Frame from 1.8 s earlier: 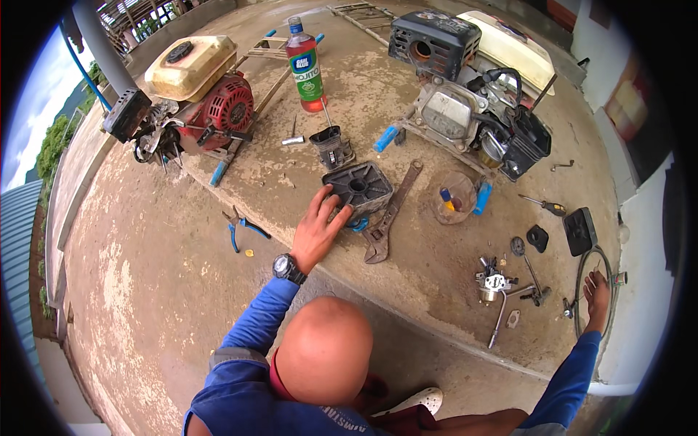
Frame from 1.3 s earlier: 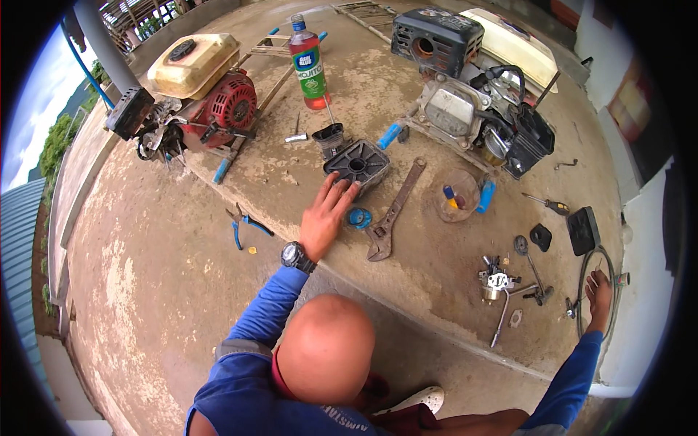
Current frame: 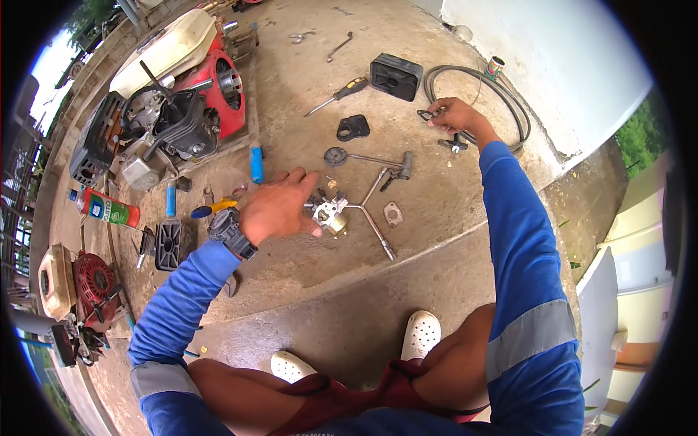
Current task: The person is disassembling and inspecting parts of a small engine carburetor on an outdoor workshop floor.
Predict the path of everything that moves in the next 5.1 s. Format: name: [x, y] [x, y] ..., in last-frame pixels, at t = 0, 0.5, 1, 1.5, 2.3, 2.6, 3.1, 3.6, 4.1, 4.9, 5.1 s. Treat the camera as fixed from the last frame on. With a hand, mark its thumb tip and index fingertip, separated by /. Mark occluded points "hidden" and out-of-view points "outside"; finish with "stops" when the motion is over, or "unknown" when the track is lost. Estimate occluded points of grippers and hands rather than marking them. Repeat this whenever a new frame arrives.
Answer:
metal carburetor with brass bowl: [328, 213] [326, 214] [415, 193] [410, 188] [409, 189] [415, 188] [315, 138] [248, 157] [203, 185] [177, 203] [172, 207]
black carburetor gasket: [428, 113] [427, 112] [432, 112] [423, 110] [391, 108] [394, 96] [359, 65] [253, 71] [195, 148] [164, 206] [166, 207]
left hand: [316, 223]/[314, 180] [314, 224]/[326, 199] [402, 208]/[407, 180] [369, 207]/[368, 176] [399, 204]/[395, 165] [413, 206]/[411, 170] [320, 165]/[290, 119] [229, 181]/[229, 134] [178, 211]/[177, 148] [144, 243]/[161, 169] [141, 234]/[161, 163]
right hand: [429, 121]/[430, 111] [429, 119]/[430, 109] [434, 119]/[435, 110] [425, 117]/[426, 107] [398, 113]/[390, 100] [400, 98]/[392, 87] [365, 61]/[356, 54] [260, 53]/[250, 50] [209, 132]/[191, 116] [193, 210]/[156, 183] [199, 212]/[150, 184]

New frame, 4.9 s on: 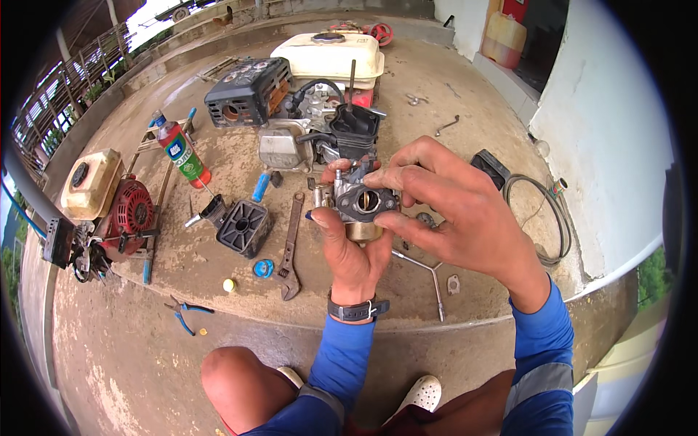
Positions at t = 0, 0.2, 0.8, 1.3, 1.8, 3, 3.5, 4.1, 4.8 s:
left hand: [291, 217]/[335, 163] [303, 208]/[343, 159] [312, 203]/[348, 161] [304, 203]/[351, 162] [303, 205]/[346, 163] [302, 209]/[345, 161] [293, 207]/[335, 161] [294, 208]/[339, 161] [306, 207]/[338, 162]
right hand: [390, 218]/[377, 180] [388, 221]/[370, 178] [408, 221]/[380, 182] [403, 230]/[378, 182] [398, 227]/[378, 182] [394, 200]/[390, 171] [395, 222]/[373, 178] [398, 216]/[376, 177] [404, 213]/[380, 180]

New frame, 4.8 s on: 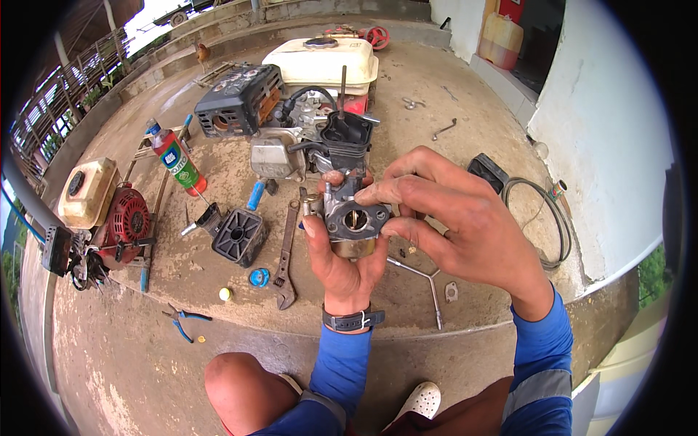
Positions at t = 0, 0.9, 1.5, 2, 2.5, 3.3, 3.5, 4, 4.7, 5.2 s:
black carburetor gasket: [357, 220] [356, 225] [360, 219] [357, 219] [369, 211] [371, 198] [370, 202] [368, 210] [371, 216] [373, 216]
left hand: [294, 221]/[328, 172] [286, 232]/[323, 170] [278, 229]/[324, 173] [277, 228]/[323, 172] [281, 221]/[329, 170] [290, 210]/[335, 164] [294, 210]/[330, 166] [299, 212]/[335, 166] stops
right hand: [395, 226]/[368, 193] [396, 239]/[368, 202] [385, 240]/[376, 193] [382, 240]/[371, 194] [388, 233]/[380, 192] [404, 193]/[387, 167] [398, 214]/[377, 175] [374, 244]/[385, 186] [389, 243]/[358, 198] [395, 241]/[395, 192]

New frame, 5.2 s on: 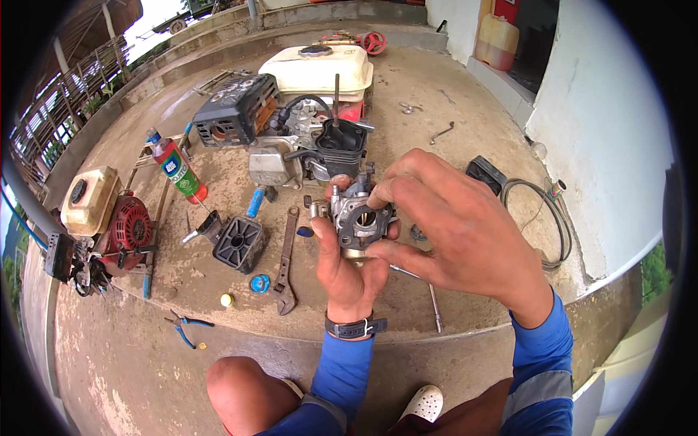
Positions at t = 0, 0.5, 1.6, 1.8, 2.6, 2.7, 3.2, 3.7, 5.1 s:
metal carburetor with brass bowl: [353, 217] [348, 220] [350, 221] [358, 220] [363, 210] [372, 211] [391, 189] [389, 201] [377, 203]
black carburetor gasket: [365, 221] [359, 221] [363, 221] [370, 221] [385, 212] [397, 207] [436, 182] [408, 175] [378, 200]
left hand: [298, 221]/[335, 176] [304, 230]/[330, 177] [327, 225]/[332, 173] [330, 224]/[339, 172] [325, 219]/[344, 158] [341, 224]/[359, 154] [405, 209]/[368, 157] [401, 213]/[371, 164] [398, 212]/[359, 164]
right hand: [388, 246]/[386, 198] [374, 245]/[389, 198] [396, 234]/[366, 197] [401, 235]/[371, 196] [395, 236]/[379, 184] [409, 227]/[391, 179] [435, 184]/[433, 170] [426, 175]/[411, 151] [392, 217]/[390, 178]

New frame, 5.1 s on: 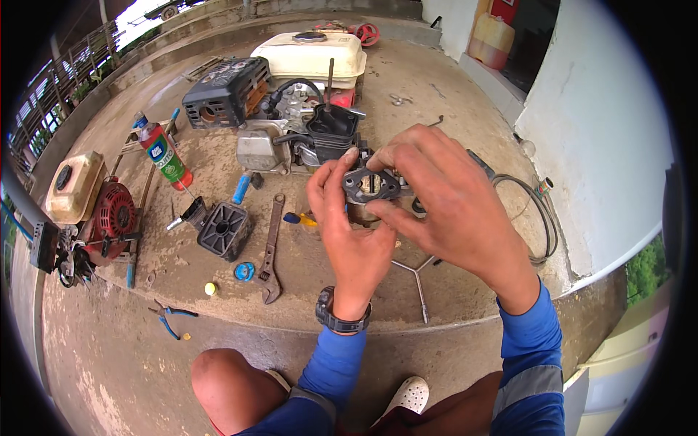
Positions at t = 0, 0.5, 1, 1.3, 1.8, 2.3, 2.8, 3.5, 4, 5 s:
right hand: [384, 202]/[385, 163] [380, 202]/[383, 162] [380, 206]/[382, 164] [378, 206]/[379, 163] [380, 214]/[382, 170] [383, 217]/[386, 173] [381, 217]/[384, 174] [377, 217]/[380, 169] [381, 214]/[378, 167] [386, 199]/[384, 158]

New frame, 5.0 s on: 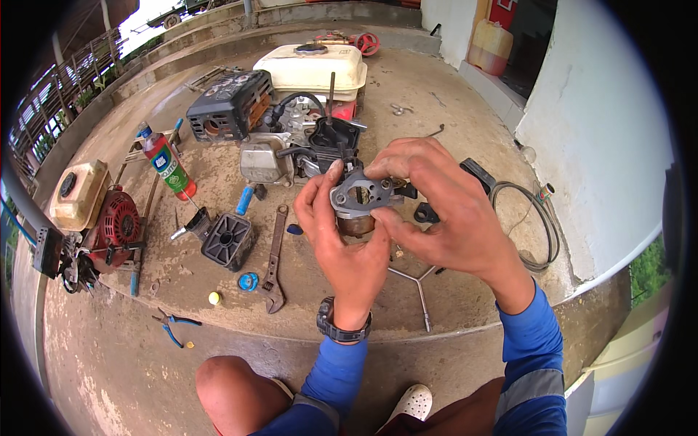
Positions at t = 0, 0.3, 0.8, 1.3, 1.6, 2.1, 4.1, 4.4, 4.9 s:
metal carburetor with brass bowl: [358, 203] [356, 203] [357, 203] [357, 203] [356, 203] [353, 202] [154, 232] [146, 233] [155, 228]
left hand: [380, 206]/[339, 161] [380, 206]/[337, 162] [380, 208]/[338, 163] [379, 206]/[337, 161] [379, 206]/[338, 162] [374, 206]/[334, 162] [169, 230]/[136, 223] [162, 228]/[128, 221] [169, 226]/[136, 220]
right hand: [386, 211]/[383, 172] [382, 211]/[376, 172] [384, 213]/[376, 177] [389, 194]/[387, 171] [382, 196]/[379, 175] [374, 210]/[369, 169] [171, 216]/[143, 220] [167, 223]/[141, 220] [162, 290]/[155, 275]

